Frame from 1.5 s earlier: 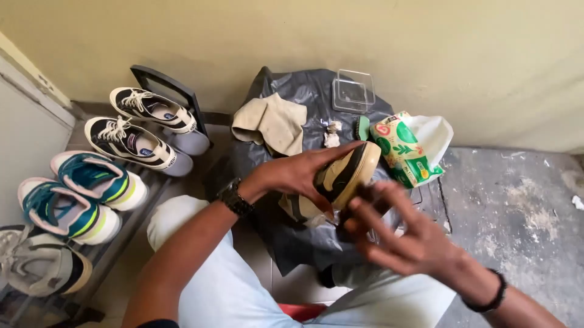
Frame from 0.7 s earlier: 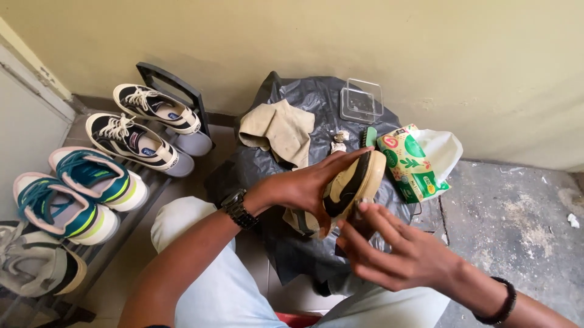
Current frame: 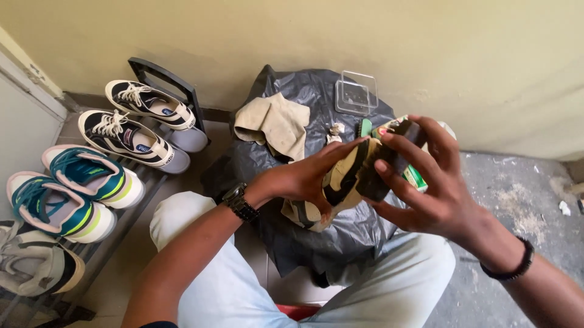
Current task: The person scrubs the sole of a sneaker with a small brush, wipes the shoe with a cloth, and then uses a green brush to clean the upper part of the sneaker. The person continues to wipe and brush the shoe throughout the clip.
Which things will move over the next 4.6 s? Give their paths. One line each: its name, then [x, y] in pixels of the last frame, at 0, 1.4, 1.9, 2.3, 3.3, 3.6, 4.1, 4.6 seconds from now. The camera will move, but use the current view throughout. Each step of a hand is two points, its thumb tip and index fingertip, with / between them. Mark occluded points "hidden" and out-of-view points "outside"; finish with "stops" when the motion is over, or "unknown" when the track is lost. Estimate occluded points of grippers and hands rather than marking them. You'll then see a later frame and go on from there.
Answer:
cream, grey and black sneaker with tan sole: [338, 184] [338, 185] [350, 196] [355, 210] [349, 192] [337, 201] [360, 184] [341, 193]
wooden block brush with dark bristles: [388, 161] [385, 154] [399, 176] [410, 192] [361, 186] [358, 191] [426, 198] [389, 201]
left hand: [332, 223]/[365, 139] [334, 224]/[360, 139] [340, 245]/[362, 165] [351, 241]/[362, 192] [327, 213]/[331, 158] [313, 218]/[317, 161] [316, 202]/[312, 165] [303, 209]/[298, 178]
right hand: [361, 194]/[380, 165] [372, 193]/[386, 150] [401, 192]/[408, 167] [405, 204]/[413, 172] [368, 182]/[366, 187] [363, 188]/[363, 198] [425, 200]/[437, 194] [374, 199]/[398, 196]

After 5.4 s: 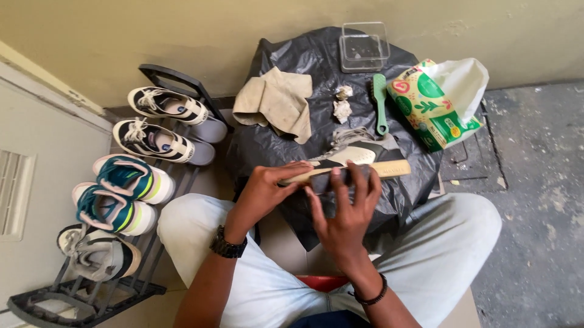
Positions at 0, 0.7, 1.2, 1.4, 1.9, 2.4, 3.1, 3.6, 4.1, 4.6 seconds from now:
cream, grey and black sneaker with tan sole: [349, 159] [352, 161] [356, 160] [361, 155] [361, 153] [357, 154] [355, 156] [355, 154] [354, 154] [349, 157]
wooden block brush with dark bristles: [338, 179] [403, 164] [415, 163] [373, 176] [365, 177] [356, 180] [352, 180] [346, 181] [337, 181] [339, 181]
left hand: [306, 184]/[314, 164] [311, 188]/[319, 168] [316, 188]/[322, 170] [316, 188]/[324, 170] [319, 188]/[326, 170] [313, 187]/[322, 170] [310, 188]/[321, 170] [311, 186]/[322, 168] [314, 190]/[323, 169] [300, 191]/[307, 166]
right hand: [308, 189]/[332, 170] [386, 165]/[411, 159] [397, 164]/[419, 157] [345, 185]/[369, 166] [337, 185]/[359, 167] [327, 190]/[349, 170] [324, 193]/[343, 172] [316, 193]/[336, 173] [310, 194]/[327, 172] [308, 192]/[327, 173]

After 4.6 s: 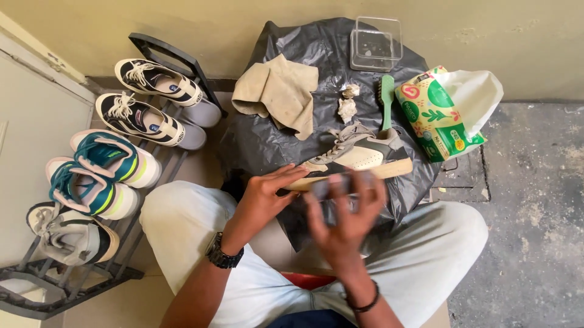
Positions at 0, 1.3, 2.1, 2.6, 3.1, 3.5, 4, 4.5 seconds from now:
wooden block brush with dark bristles: [342, 187] [415, 166] [381, 177] [388, 172] [374, 171] [394, 166] [395, 168] [384, 169]
left hand: [299, 192]/[310, 166] [304, 193]/[312, 170] [302, 191]/[311, 169] [304, 185]/[311, 160] [301, 180]/[308, 157] [302, 183]/[308, 160] [303, 186]/[312, 162] [303, 188]/[310, 164]
right hand: [308, 194]/[331, 178] [401, 166]/[421, 161] [350, 186]/[373, 169] [360, 175]/[382, 163] [344, 176]/[367, 164] [368, 166]/[390, 160] [368, 168]/[390, 163] [363, 170]/[386, 161]

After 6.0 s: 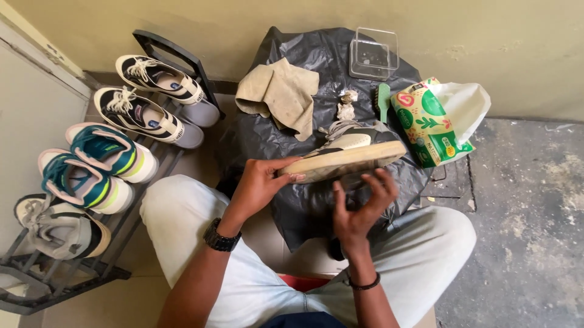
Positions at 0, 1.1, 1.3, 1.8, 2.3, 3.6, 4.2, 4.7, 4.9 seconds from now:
cream, grey and black sneaker with tan sole: [347, 153] [341, 144] [339, 145] [336, 152] [341, 166] [403, 97] [388, 111] [385, 128] [398, 132]
wooden block brush with dark bristles: [360, 185] [352, 166] [341, 177] [317, 78] [324, 79] stops
beige cloth: [279, 96] [279, 96] [279, 96] [279, 96] [279, 96] [283, 91] [302, 92] [359, 87] [364, 98]
left hand: [296, 178]/[299, 158] [295, 168]/[296, 147] [296, 169]/[295, 148] [302, 177]/[303, 153] [292, 182]/[300, 160] [307, 130]/[323, 119] [305, 92]/[323, 88] [362, 103]/[399, 85] [391, 125]/[414, 101]
right hand: [336, 183]/[365, 175] [331, 169]/[355, 158] [318, 184]/[339, 173] [308, 93]/[320, 75] [330, 148]/[329, 124] [444, 107]/[434, 112] [428, 129]/[419, 128] [422, 132]/[415, 135] [432, 134]/[427, 138]

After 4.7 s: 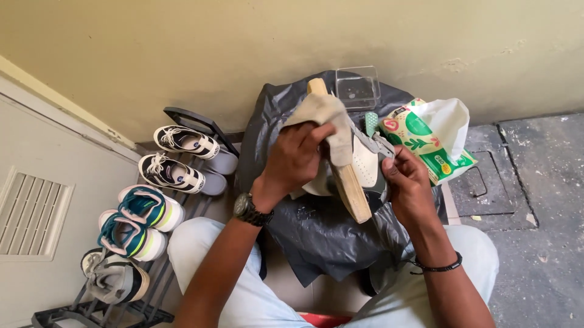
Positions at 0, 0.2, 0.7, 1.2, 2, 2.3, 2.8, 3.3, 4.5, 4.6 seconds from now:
cream, grey and black sneaker with tan sole: [354, 159] [363, 162] [366, 152] [373, 153] [375, 141] [370, 156] [374, 163] [393, 187] [338, 205] [340, 205]
beige cloth: [319, 128] [321, 137] [327, 176] [335, 161] [336, 166] [332, 145] [328, 127] [329, 142] [320, 154] [322, 154]
left hand: [314, 143]/[338, 124] [337, 160]/[350, 137] [363, 215]/[382, 206] [356, 190]/[379, 174] [373, 192]/[383, 170] [365, 153]/[370, 121] [333, 113]/[342, 90] [341, 165]/[356, 156] [365, 170]/[389, 164] [342, 169]/[369, 164]
right hand: [389, 158]/[385, 161] [395, 160]/[393, 164] [400, 157]/[397, 158] [402, 158]/[396, 155] [408, 161]/[404, 157] [401, 171]/[401, 165] [370, 200]/[378, 194] [384, 218]/[373, 208] [326, 262]/[324, 242] [328, 260]/[330, 243]

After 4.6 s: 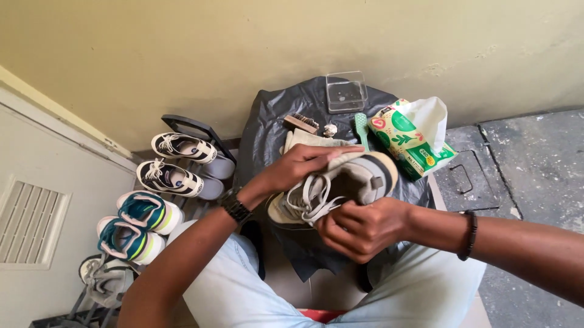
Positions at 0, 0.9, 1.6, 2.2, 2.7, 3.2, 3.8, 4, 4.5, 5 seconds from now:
cream, grey and black sneaker with tan sole: [336, 188] [344, 151] [342, 125] [349, 107] [327, 120] [323, 148] [365, 185] [363, 175] [315, 170] [300, 180]
beige cloth: [318, 146] [287, 171] [287, 170] [292, 177] [290, 164] [283, 157] [283, 144] [287, 159] [261, 154] [261, 154]
left hand: [337, 156]/[360, 151] [270, 158]/[281, 132] [319, 194]/[331, 165] [305, 207]/[309, 178] [293, 176]/[305, 168] [292, 157]/[312, 148] [242, 121]/[266, 102] [285, 155]/[288, 138] [281, 170]/[286, 166] [303, 196]/[289, 160]
right hand: [326, 236]/[328, 224] [384, 155]/[389, 145] [366, 121]/[368, 125] [383, 109]/[380, 114] [358, 128]/[358, 127] [359, 158]/[364, 149] [397, 192]/[402, 184] [389, 190]/[394, 186] [320, 182]/[332, 183] [329, 196]/[329, 186]

